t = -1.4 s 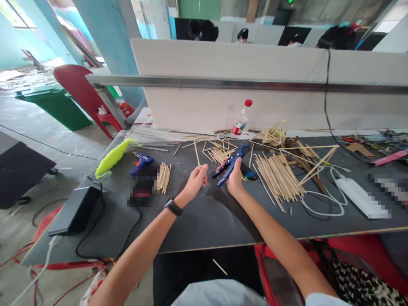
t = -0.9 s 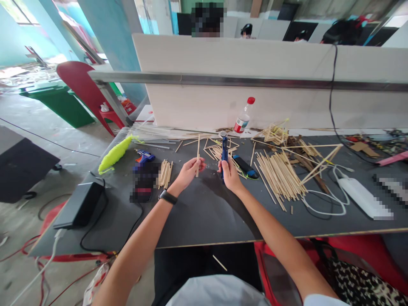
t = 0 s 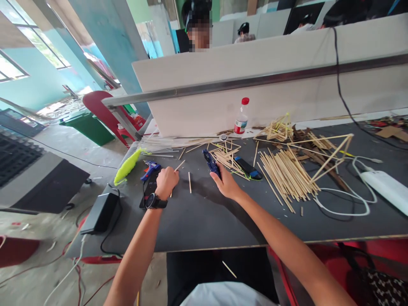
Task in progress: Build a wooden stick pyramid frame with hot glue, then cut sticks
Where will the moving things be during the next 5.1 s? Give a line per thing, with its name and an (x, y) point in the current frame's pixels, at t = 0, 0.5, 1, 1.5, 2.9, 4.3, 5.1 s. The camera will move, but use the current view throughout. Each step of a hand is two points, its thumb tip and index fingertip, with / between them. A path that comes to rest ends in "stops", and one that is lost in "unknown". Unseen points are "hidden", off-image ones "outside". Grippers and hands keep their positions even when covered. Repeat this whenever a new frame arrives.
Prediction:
blue cutting pliers: (212, 164) (213, 164) (223, 159) (239, 158) (215, 165) stops
wooden stick: (178, 167) (182, 167) (215, 170) (221, 171) (212, 184) stops
short wooden stick: (190, 182) (190, 182) (190, 182) (190, 182) (189, 176) (203, 174) (196, 174)
short wooden stick: hidden (172, 189) (183, 184) (196, 179) (192, 174) (208, 173) (201, 173)
left hand: (178, 173)/(174, 176) (180, 176)/(179, 182) (216, 178)/(213, 187) (193, 175)/(192, 182) (186, 179)/(188, 178) (208, 176)/(210, 173) (202, 174)/(203, 171)
right hand: (212, 173)/(212, 164) (212, 173)/(212, 166) (212, 169)/(215, 171) (225, 158)/(229, 166) (214, 173)/(217, 174) stops

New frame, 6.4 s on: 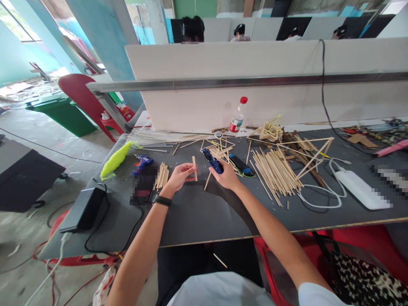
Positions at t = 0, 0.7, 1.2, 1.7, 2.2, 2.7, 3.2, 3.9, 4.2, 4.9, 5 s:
short wooden stick: (194, 168) (193, 168) (191, 168) (190, 168) (178, 172) (201, 172) (210, 181) stops
short wooden stick: (195, 168) (194, 168) (192, 168) (191, 168) (158, 177) hidden hidden hidden hidden hidden hidden
left hand: (197, 167)/(197, 169) (196, 166)/(195, 169) (194, 164)/(192, 168) (194, 165)/(190, 169) (182, 170)/(179, 173) (204, 169)/(203, 172) (212, 174)/(213, 176) stops

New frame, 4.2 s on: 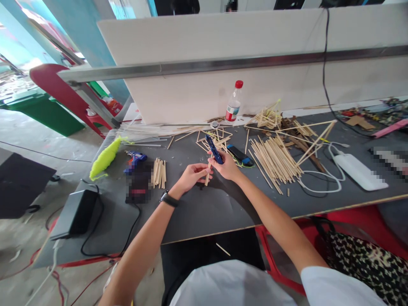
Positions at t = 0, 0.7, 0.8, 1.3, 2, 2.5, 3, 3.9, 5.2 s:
blue cutting pliers: (214, 150) (214, 149) (214, 149) (214, 146) (213, 152) (217, 154) (216, 157) (210, 158) (210, 158)
wooden stick: (208, 169) (208, 169) (208, 169) (196, 150) (195, 153) (195, 156) (197, 156) stops
short wooden stick: (207, 175) (207, 174) (207, 174) (196, 161) (192, 164) (192, 167) (194, 167) stops
left hand: (211, 170)/(212, 170) (211, 170)/(212, 169) (211, 170)/(212, 170) (198, 160)/(199, 159) (195, 161)/(195, 160) (197, 165)/(198, 161) (199, 165)/(200, 162) stops
right hand: (209, 159)/(208, 154) (208, 159)/(208, 154) (208, 159)/(208, 154) (209, 156)/(210, 153) (213, 158)/(213, 156) (216, 160)/(216, 156) (215, 162)/(217, 162) (217, 154)/(228, 169) (220, 152)/(222, 164)

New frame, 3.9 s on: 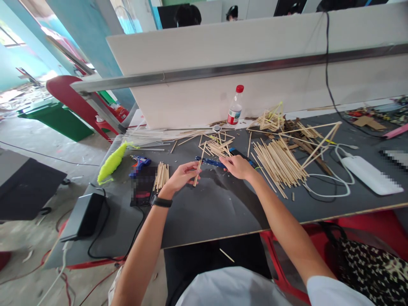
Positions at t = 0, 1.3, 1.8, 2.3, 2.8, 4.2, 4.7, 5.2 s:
blue cutting pliers: (212, 162) (213, 162) (213, 162) (213, 162) (212, 163) (217, 154) (215, 154) (220, 149)
left hand: (201, 172)/(202, 164) (202, 171)/(203, 164) (203, 170)/(203, 164) (203, 170)/(203, 164) (203, 170)/(202, 164) (201, 167)/(199, 166) (160, 173)/(159, 174) (186, 148)/(184, 149)
right hand: (219, 158)/(230, 172) (222, 156)/(225, 167) (222, 156)/(224, 166) (221, 156)/(225, 167) (221, 157)/(224, 167) (228, 151)/(226, 168) (226, 153)/(225, 169) (232, 149)/(227, 165)

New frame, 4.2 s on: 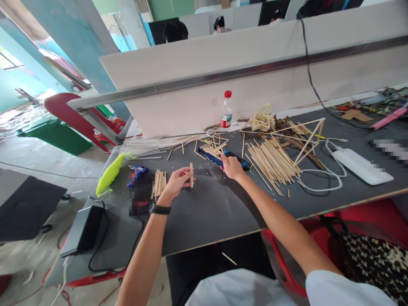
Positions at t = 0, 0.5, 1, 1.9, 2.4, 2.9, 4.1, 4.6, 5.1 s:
blue cutting pliers: (212, 157) (209, 158) (214, 152) (217, 150) (216, 150) (216, 151) (223, 144) (230, 141) (228, 143)
short wooden stick: (191, 175) hidden hidden (201, 162) hidden hidden (209, 163) (261, 246) (276, 243)
left hand: (196, 171)/(195, 171) (157, 181)/(156, 181) (181, 154)/(180, 155) (199, 159)/(198, 162) (199, 152)/(196, 159) (200, 152)/(196, 159) (215, 172)/(209, 162) (254, 268)/(264, 241) (268, 248)/(268, 256)
right hand: (221, 154)/(222, 171) (220, 156)/(221, 171) (225, 151)/(222, 167) (226, 148)/(222, 165) (226, 149)/(222, 166) (225, 149)/(222, 166) (232, 144)/(227, 161) (240, 141)/(233, 157) (237, 142)/(232, 158)

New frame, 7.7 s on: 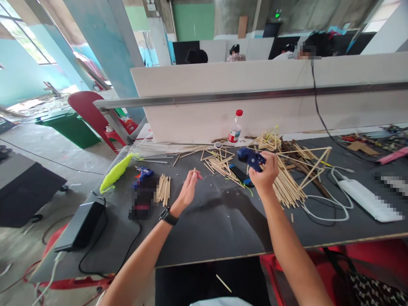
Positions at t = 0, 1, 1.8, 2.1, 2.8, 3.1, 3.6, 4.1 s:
blue cutting pliers: (251, 158) (239, 160) (233, 163) (232, 164) (223, 160) (216, 169) (218, 171) (215, 178)
short wooden stick: (194, 173) (211, 189) (217, 198) (216, 198) (203, 185) (197, 180) (198, 183) (200, 187)
long wooden stick: hidden (221, 188) (219, 189) (218, 190) (205, 174) (198, 168) (200, 171) (203, 177)
left hand: (196, 173)/(201, 175) (216, 188)/(218, 188) (221, 192)/(221, 192) (220, 192)/(221, 192) (208, 182)/(208, 182) (201, 178)/(201, 177) (202, 180)/(203, 177) (205, 185)/(205, 181)
right hand: (254, 160)/(256, 158) (220, 168)/(229, 171) (218, 170)/(225, 174) (218, 171)/(224, 175) (221, 169)/(220, 175) (216, 177)/(216, 178) (218, 179)/(218, 173) (216, 184)/(221, 185)

